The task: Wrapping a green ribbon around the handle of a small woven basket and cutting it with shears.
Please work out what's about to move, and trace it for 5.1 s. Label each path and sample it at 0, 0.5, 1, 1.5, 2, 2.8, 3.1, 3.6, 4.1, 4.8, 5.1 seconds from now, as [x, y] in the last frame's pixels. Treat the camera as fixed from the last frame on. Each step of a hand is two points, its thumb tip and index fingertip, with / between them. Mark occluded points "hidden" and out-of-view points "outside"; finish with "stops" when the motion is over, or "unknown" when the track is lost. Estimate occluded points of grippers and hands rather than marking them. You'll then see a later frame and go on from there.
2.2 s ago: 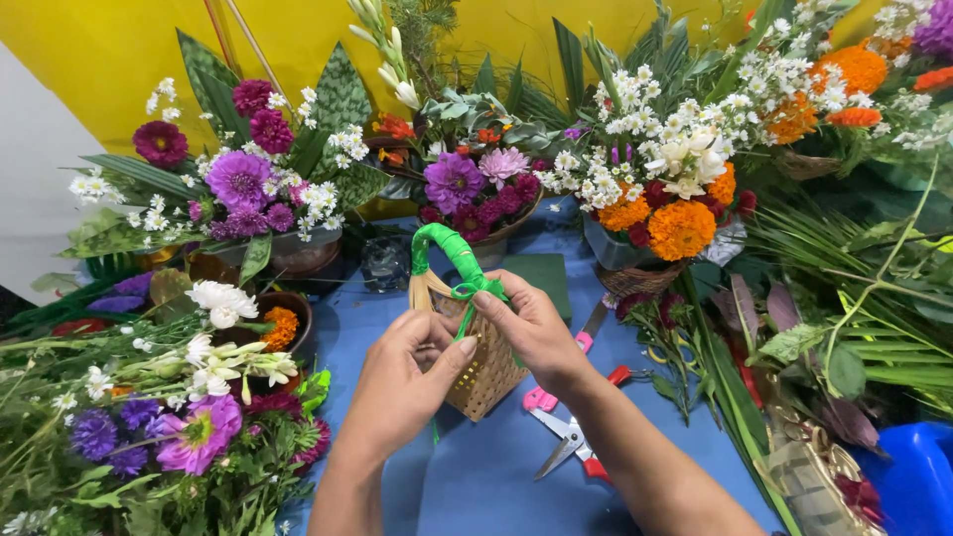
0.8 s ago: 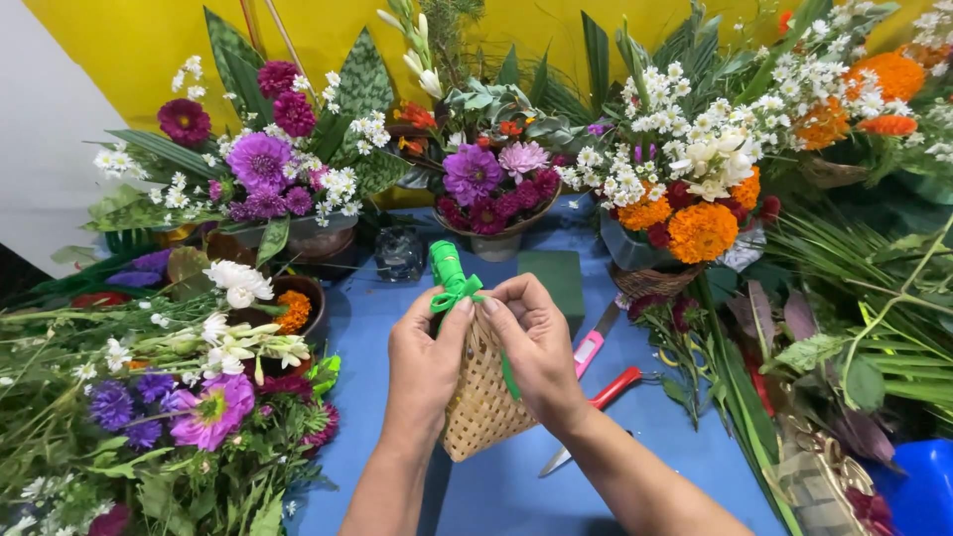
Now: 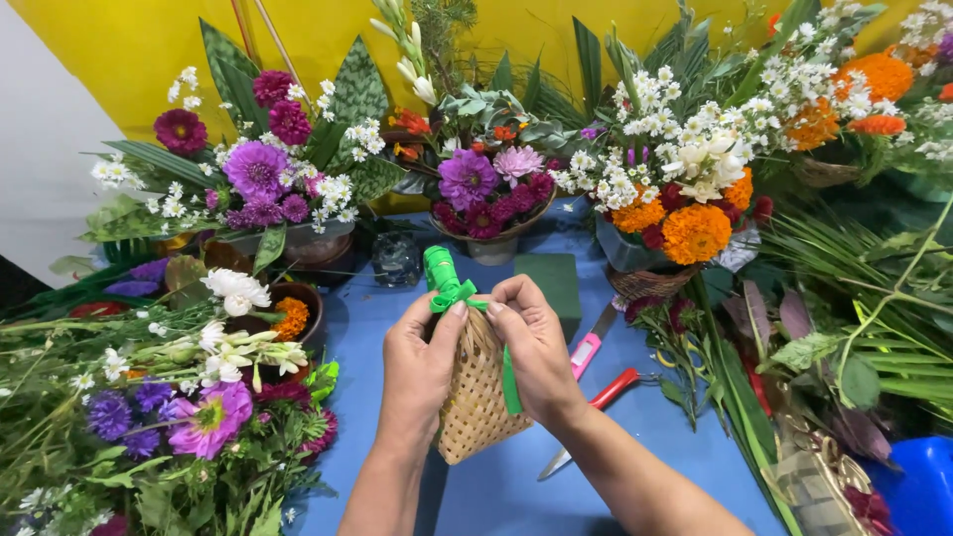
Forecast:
small woven basket: [476, 381] [485, 379] [491, 373] stops
green ribbon: [451, 290] [464, 290] [471, 287] stops
left hand: [463, 305]/[467, 293] [480, 311]/[485, 289] [452, 307]/[454, 298] [461, 310]/[462, 305] [443, 306]/[448, 307] [469, 312]/[465, 318] [468, 314]/[460, 328] [480, 314]/[479, 320] [484, 319]/[478, 331] [476, 319]/[474, 326] [481, 317]/[476, 323]
right hand: [493, 303]/[493, 307] [486, 301]/[491, 286] [500, 283]/[489, 287] [482, 297]/[482, 296] [484, 298]/[488, 298] [491, 298]/[499, 304] [494, 298]/[500, 302] [486, 302]/[498, 292] stops

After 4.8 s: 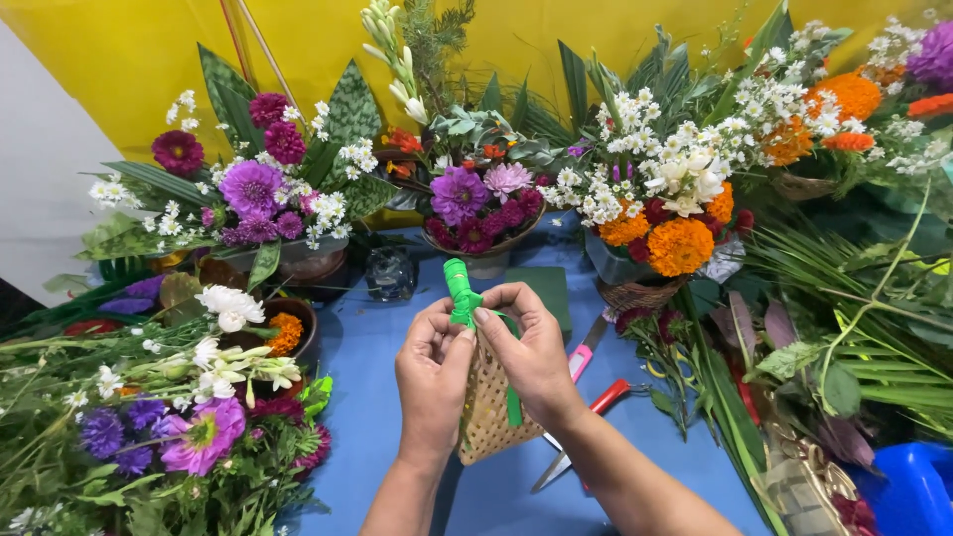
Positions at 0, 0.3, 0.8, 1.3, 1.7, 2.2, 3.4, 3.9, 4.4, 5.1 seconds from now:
right hand: [480, 312]/[483, 305] [479, 313]/[485, 310] [486, 311]/[488, 312] [479, 314]/[489, 314] [479, 314]/[489, 314] [480, 315]/[490, 317] [485, 316]/[489, 316] [492, 318]/[489, 310] [486, 318]/[490, 319] [492, 319]/[495, 321]

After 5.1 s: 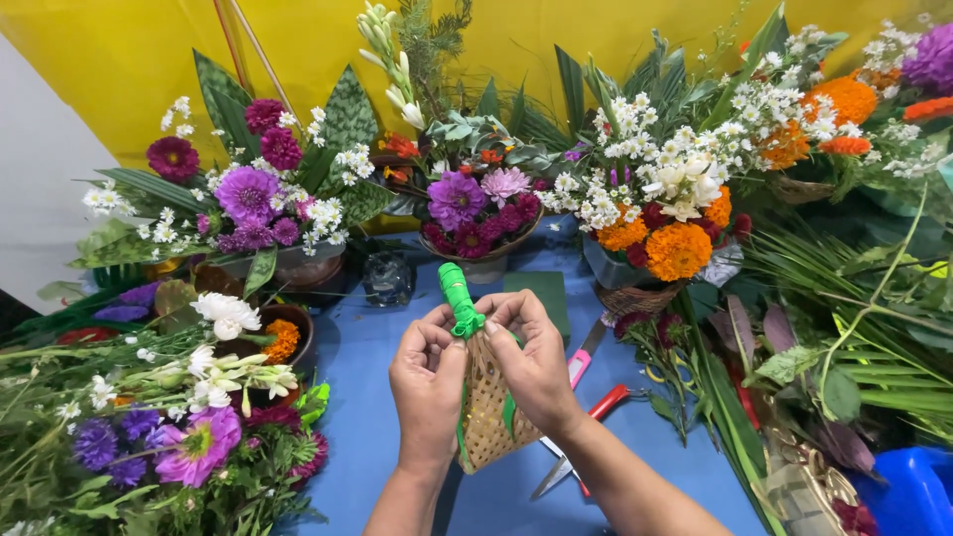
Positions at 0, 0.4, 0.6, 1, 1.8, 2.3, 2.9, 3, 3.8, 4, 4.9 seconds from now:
left hand: [460, 344]/[452, 354] [464, 341]/[452, 350] [463, 339]/[444, 317] [462, 337]/[446, 325] [458, 337]/[455, 332] [467, 347]/[465, 342] [456, 335]/[453, 349] [457, 334]/[454, 347] [451, 340]/[451, 352] [450, 341]/[450, 354] [450, 346]/[446, 348]
right hand: [491, 325]/[494, 327] [486, 328]/[491, 316] [489, 325]/[485, 306] [496, 313]/[487, 321] [480, 322]/[480, 323] [492, 317]/[492, 325] [472, 333]/[490, 330] [471, 331]/[486, 331] [487, 325]/[494, 333] stops

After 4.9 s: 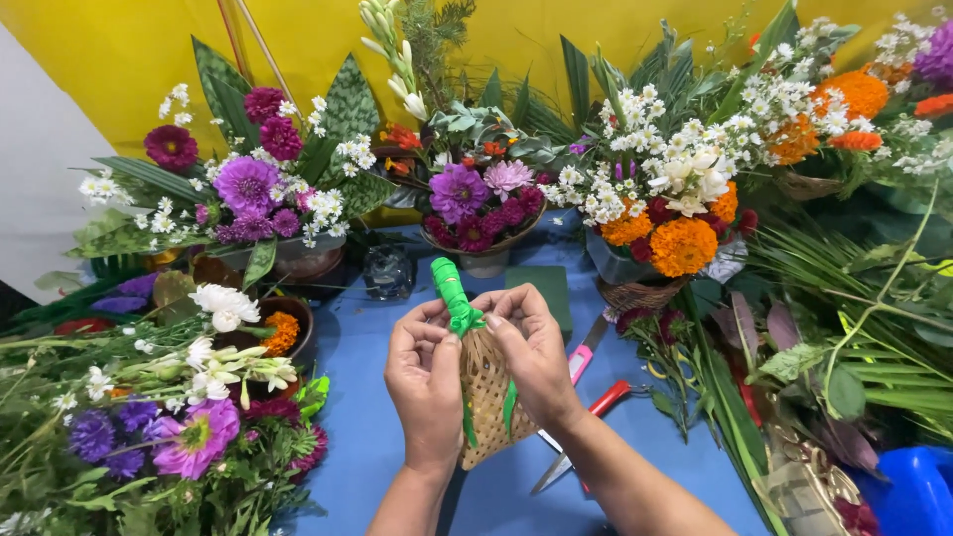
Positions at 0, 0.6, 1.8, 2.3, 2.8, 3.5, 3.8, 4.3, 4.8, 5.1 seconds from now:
left hand: [451, 340]/[446, 342] [456, 332]/[450, 343] [456, 334]/[445, 327] [455, 330]/[445, 349] [449, 329]/[439, 339] [462, 332]/[464, 342] [459, 334]/[461, 341] [444, 326]/[458, 328] [470, 335]/[463, 330] [467, 330]/[467, 331]
right hand: [490, 318]/[496, 323] [481, 326]/[491, 324] [486, 319]/[481, 307] [480, 328]/[492, 325] [478, 322]/[489, 321] [485, 318]/[491, 316] [486, 316]/[493, 316] [490, 310]/[488, 301] stops

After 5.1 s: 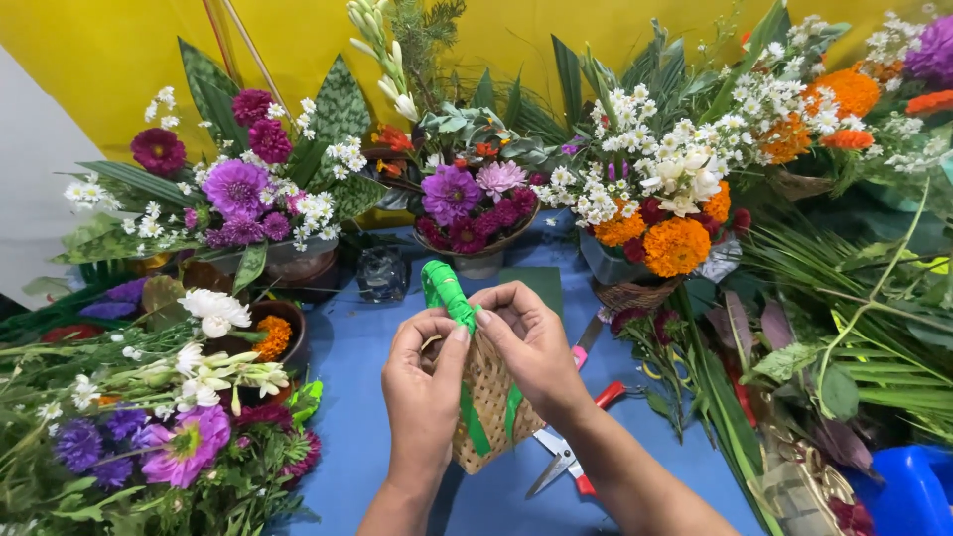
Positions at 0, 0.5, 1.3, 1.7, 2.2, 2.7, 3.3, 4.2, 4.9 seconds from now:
left hand: [460, 333]/[461, 334] [451, 333]/[453, 332] [441, 334]/[445, 333] [430, 328]/[450, 328] [438, 334]/[445, 337] [436, 333]/[446, 337] [456, 340]/[450, 340] [436, 333]/[437, 326] [446, 333]/[449, 331]
right hand: [480, 314]/[476, 309] [476, 320]/[474, 316] [482, 322]/[477, 321] [484, 320]/[477, 318] [478, 323]/[472, 326] [481, 321]/[474, 322] [482, 317]/[480, 314] [473, 327]/[476, 322] [466, 329]/[474, 312]

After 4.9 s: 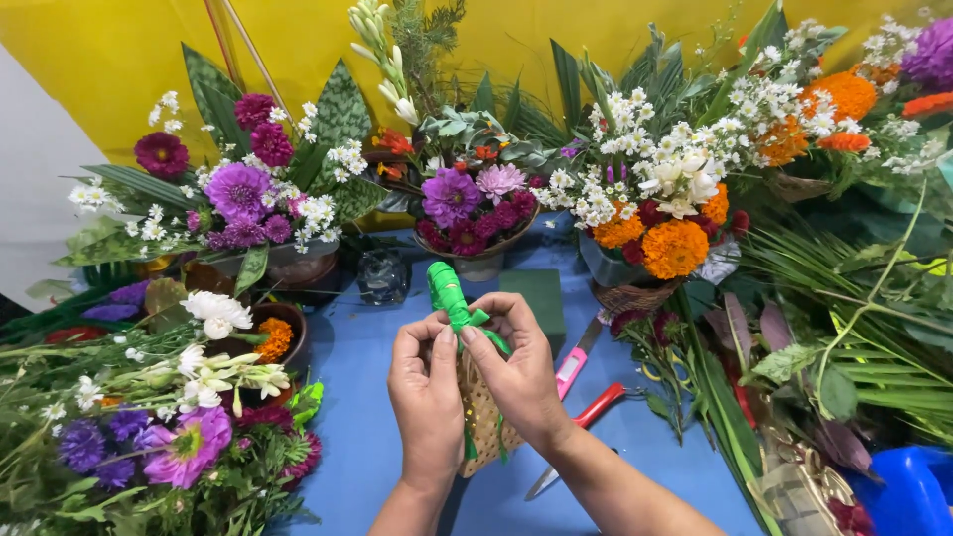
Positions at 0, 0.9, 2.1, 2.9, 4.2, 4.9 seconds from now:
left hand: [446, 334]/[449, 332] [448, 330]/[446, 334] [445, 331]/[440, 328] [447, 339]/[447, 338] [457, 350]/[456, 351] [455, 343]/[442, 325]
right hand: [466, 330]/[473, 313] [465, 353]/[465, 329] [477, 325]/[476, 303] [486, 326]/[479, 328] [481, 335]/[490, 305] [488, 317]/[484, 314]

